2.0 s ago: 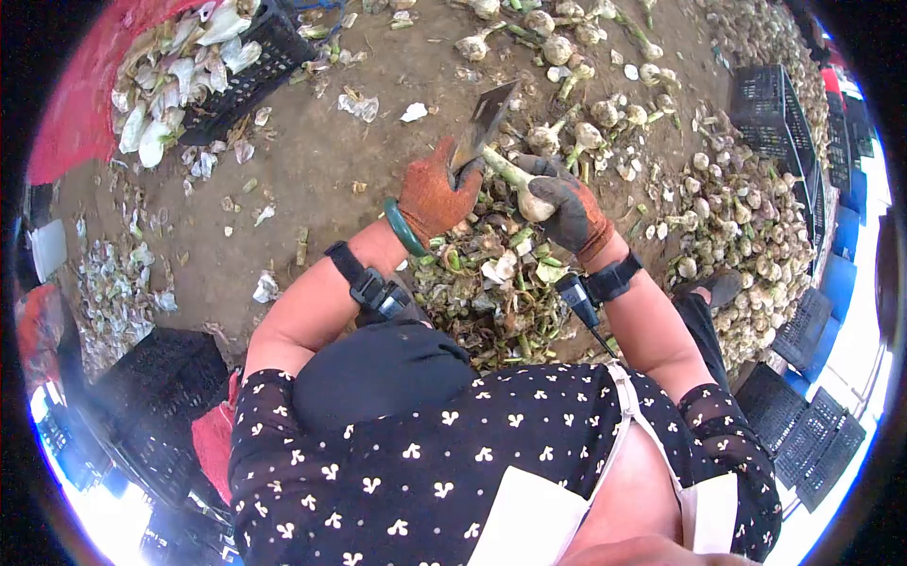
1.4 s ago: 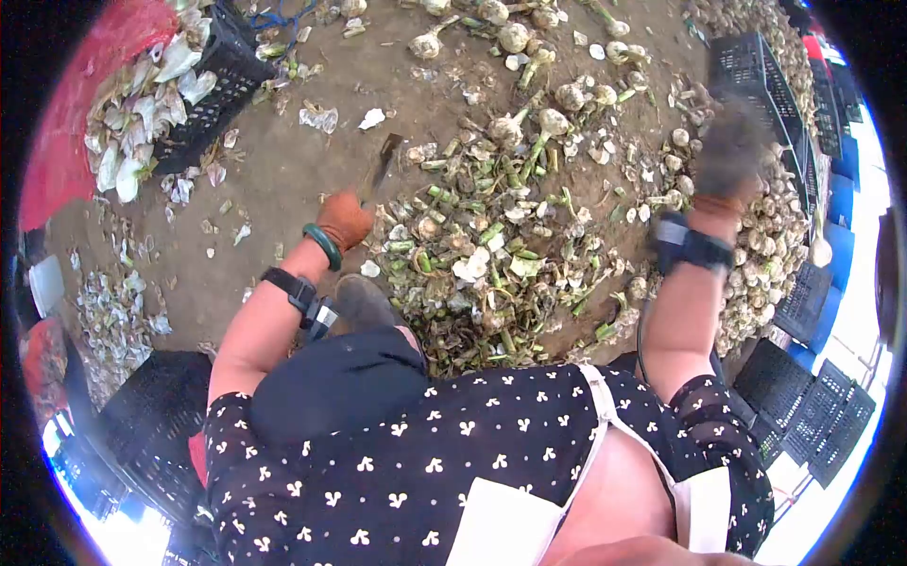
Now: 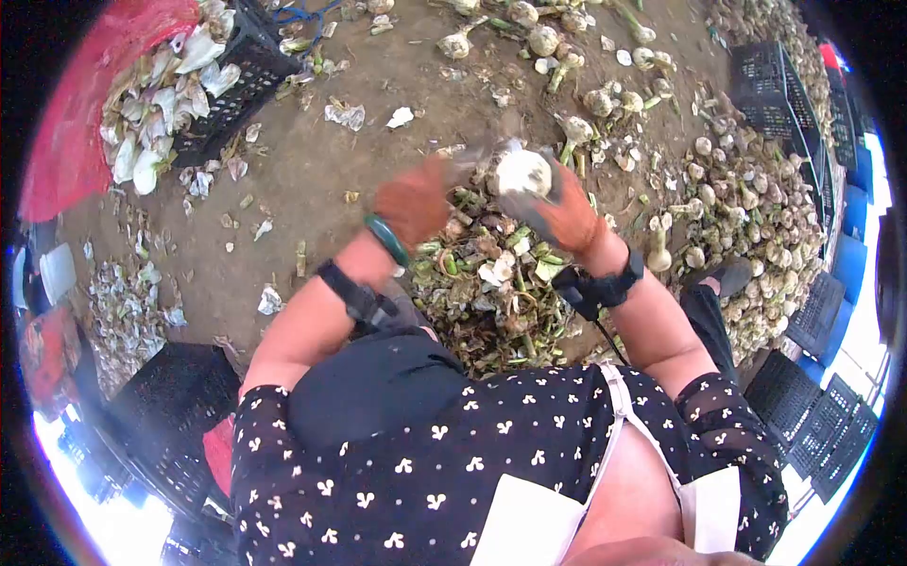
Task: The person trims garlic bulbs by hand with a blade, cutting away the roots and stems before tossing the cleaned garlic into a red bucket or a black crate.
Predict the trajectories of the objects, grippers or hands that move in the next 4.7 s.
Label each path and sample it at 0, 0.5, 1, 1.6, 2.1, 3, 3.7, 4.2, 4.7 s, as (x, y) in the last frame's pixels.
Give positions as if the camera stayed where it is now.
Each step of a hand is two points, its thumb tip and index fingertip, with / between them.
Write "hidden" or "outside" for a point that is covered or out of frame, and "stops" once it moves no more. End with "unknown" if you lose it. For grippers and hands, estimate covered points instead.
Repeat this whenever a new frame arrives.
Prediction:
cleaver with wooden handle: (465, 164) (447, 136) (429, 174) (439, 178) (546, 197) (464, 120) (438, 180) (400, 150) (385, 177)
garlic bulb: (522, 173) (523, 189) (745, 151) hidden hidden hidden hidden hidden hidden
garlic bulb: (577, 130) (577, 130) (577, 130) (586, 137) (555, 166) (556, 189) (706, 205) hidden hidden
left hand: (441, 195)/(442, 183) (449, 181)/(429, 158) (414, 214)/(402, 214) (418, 226)/(416, 213) (497, 203)/(498, 181) (462, 172)/(444, 144) (410, 216)/(406, 196) (376, 205)/(358, 199) (365, 217)/(347, 221)
right hand: (509, 198)/(508, 166) (514, 181)/(514, 164) (754, 157)/(740, 132) (571, 154)/(602, 137) (538, 206)/(525, 179) (544, 190)/(539, 165) (713, 188)/(700, 173) (692, 152)/(703, 139) (619, 123)/(604, 91)

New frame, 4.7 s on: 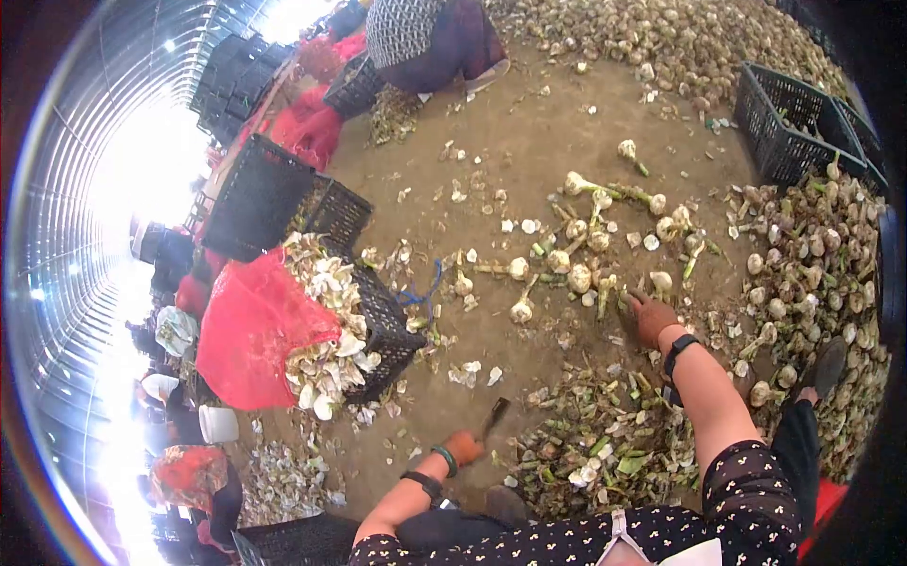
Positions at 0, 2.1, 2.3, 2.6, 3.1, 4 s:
cleaver with wooden handle: (495, 417) (561, 392) (568, 387) (575, 390) (572, 397) (604, 398)
garlic bulb: (632, 301) (613, 393) (603, 396) (628, 373) hidden hidden
garlic bulb: (660, 282) (660, 282) (660, 282) (660, 282) (679, 286) (589, 387)
left hand: (481, 447)/(470, 449) (553, 424)/(546, 419) (563, 412)/(555, 406) (567, 417)/(560, 408) (559, 423)/(552, 411) (566, 413)/(565, 408)
right hand: (648, 322)/(630, 299) (608, 401)/(608, 387) (601, 413)/(593, 388) (633, 358)/(619, 363) (676, 294)/(699, 271) (592, 408)/(583, 402)

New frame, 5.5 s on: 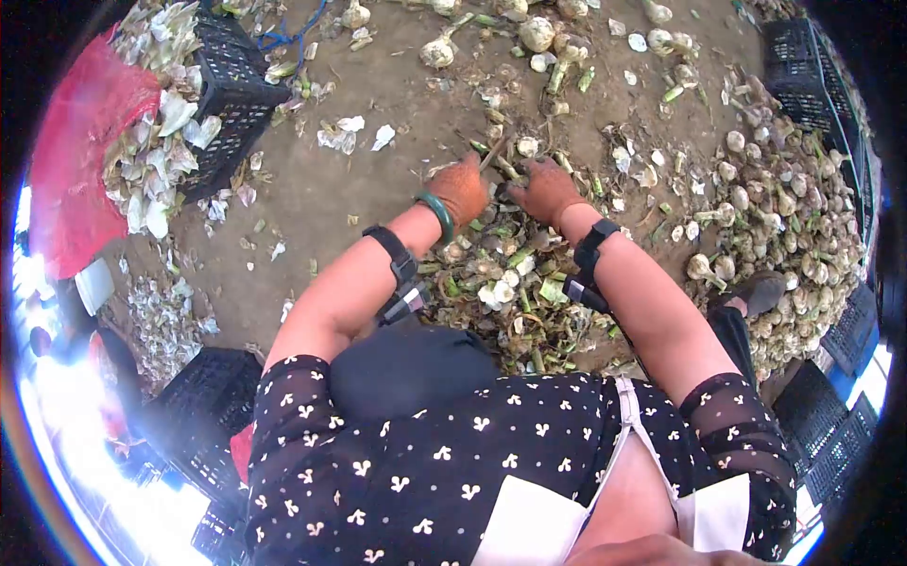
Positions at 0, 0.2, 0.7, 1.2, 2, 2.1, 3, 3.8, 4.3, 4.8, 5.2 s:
cleaver with wooden handle: (493, 153) (495, 159) (466, 150) (404, 90) outside outside (575, 124) (612, 375) (535, 314) (633, 391) (525, 272)
garlic bulb: (520, 184) (554, 166) hidden hidden hidden hidden hidden hidden hidden hidden hidden
bunch of stalked garlic bulbs: (537, 25) (537, 25) (537, 25) (537, 25) (552, 24) (559, 41) (566, 108) stops
garlic bulb: hidden hidden hidden hidden hidden hidden (716, 253) (617, 433) (656, 364) (635, 359) (640, 337)
left hand: (481, 182)/(468, 170) (477, 199)/(466, 186) (438, 188)/(430, 174) (381, 121)/(374, 108) outside (543, 17)/(540, 8) (569, 160)/(552, 172) (594, 398)/(599, 382) (526, 366)/(517, 339) (576, 390)/(597, 386) (504, 321)/(489, 295)
right hand: (510, 188)/(528, 167) (551, 164)/(560, 156) (755, 75)/(754, 77) (676, 71)/(684, 63) (590, 22)/outside (590, 37)/(585, 16) (740, 231)/(716, 227) (613, 449)/(648, 406) (634, 393)/(666, 330) (603, 380)/(606, 364) (618, 361)/(646, 319)

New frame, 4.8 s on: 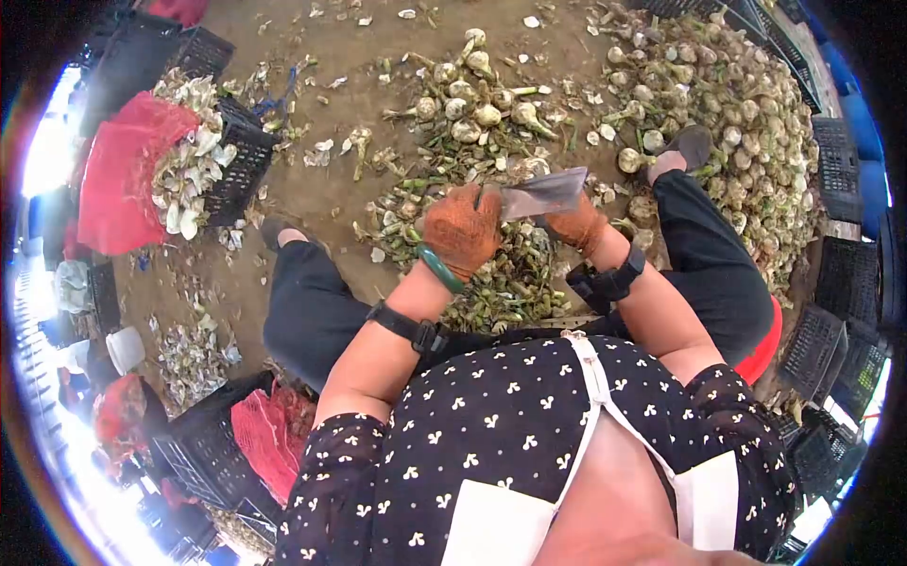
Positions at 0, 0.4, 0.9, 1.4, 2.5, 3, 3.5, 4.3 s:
cleaver with wooden handle: (541, 195) (436, 166) (467, 154) (477, 169) (416, 143) (403, 164) (430, 172) (519, 185)
garlic bulb: (536, 178) (539, 170) (526, 210) (531, 213) (534, 182) (826, 118) hidden hidden
garlic bulb: (523, 113) (523, 113) (523, 113) (523, 113) (523, 113) (523, 113) (535, 119) (507, 159)
left hand: (490, 215)/(495, 192) (434, 208)/(420, 197) (468, 201)/(455, 184) (471, 210)/(461, 200) (448, 175)/(442, 175) (436, 197)/(428, 194) (442, 203)/(434, 199) (462, 210)/(459, 192)
right hand: (519, 208)/(515, 195) (528, 192)/(541, 159) (521, 192)/(506, 188) (521, 200)/(504, 191) (533, 184)/(518, 171) (553, 92)/(555, 72) (533, 133)/(550, 111) (498, 202)/(485, 180)

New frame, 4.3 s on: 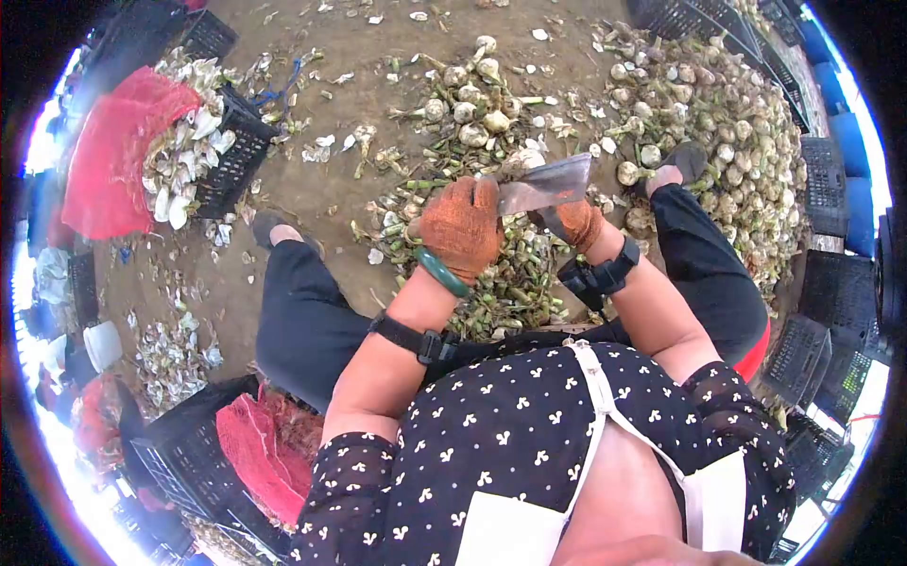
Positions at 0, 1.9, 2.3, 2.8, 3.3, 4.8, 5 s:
cleaver with wooden handle: (543, 185) (414, 180) (421, 182) (454, 177) (515, 192) (453, 192) (453, 197)
garlic bulb: (527, 161) (792, 119) hidden hidden hidden hidden hidden
garlic bulb: (496, 122) (496, 122) (495, 121) (505, 151) (500, 171) (490, 210) (488, 211)
left hand: (484, 208)/(482, 189) (423, 214)/(414, 204) (428, 216)/(422, 211) (450, 195)/(440, 186) (467, 220)/(464, 200) (452, 229)/(441, 226) (455, 232)/(440, 226)
right hand: (519, 203)/(505, 181) (555, 84)/(551, 64) (511, 133)/(506, 104) (507, 175)/(507, 130) (495, 201)/(482, 185) (481, 195)/(473, 210) (479, 194)/(472, 210)

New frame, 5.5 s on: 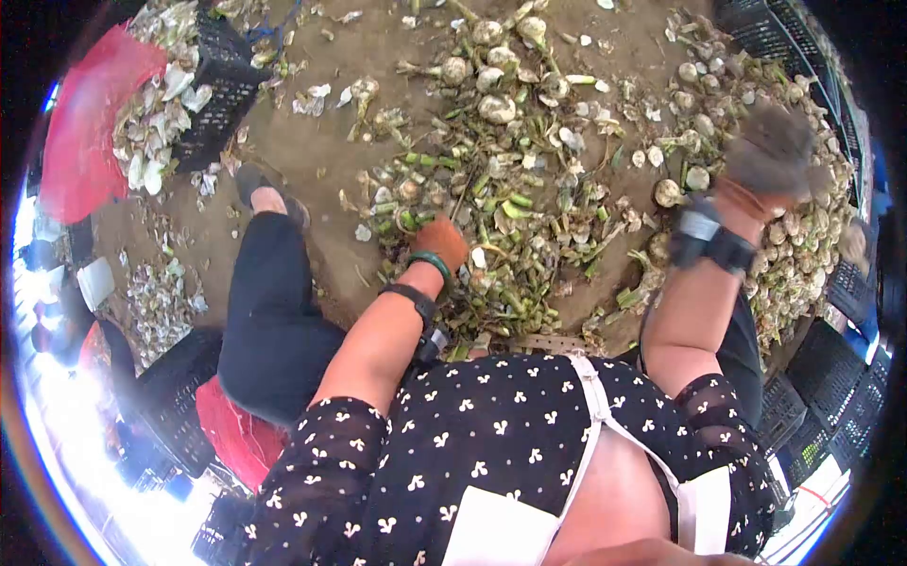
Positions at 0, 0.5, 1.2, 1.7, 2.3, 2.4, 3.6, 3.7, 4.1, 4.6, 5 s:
cleaver with wooden handle: (461, 195) (467, 204) (433, 160) (579, 253) (485, 185) (469, 175) (432, 177) (420, 172) (426, 176) (512, 186) (449, 181)
garlic bulb: (496, 108) (521, 113) (627, 186) (592, 190) (584, 228) (589, 213) (873, 284) (880, 291) hidden hidden hidden
garlic bulb: (554, 88) (554, 88) (554, 88) (554, 88) (554, 88) (554, 88) (554, 88) (554, 88) (554, 83) (531, 145) (522, 210)
left hand: (454, 239)/(443, 232) (455, 235)/(443, 232) (437, 233)/(425, 211) (509, 259)/(510, 239) (443, 217)/(433, 201) (447, 222)/(431, 207) (436, 226)/(428, 216) (430, 220)/(418, 210) (427, 222)/(419, 214) (457, 221)/(453, 202) (429, 228)/(427, 209)
right hand: (808, 157)/(800, 148) (522, 130)/(526, 102) (625, 242)/(652, 169) (584, 224)/(599, 179) (564, 274)/(581, 227) (567, 249)/(594, 203) (840, 227)/(827, 180) (712, 115)/(712, 97) (566, 93)/(568, 73) (520, 175)/(513, 155) (515, 239)/(505, 195)

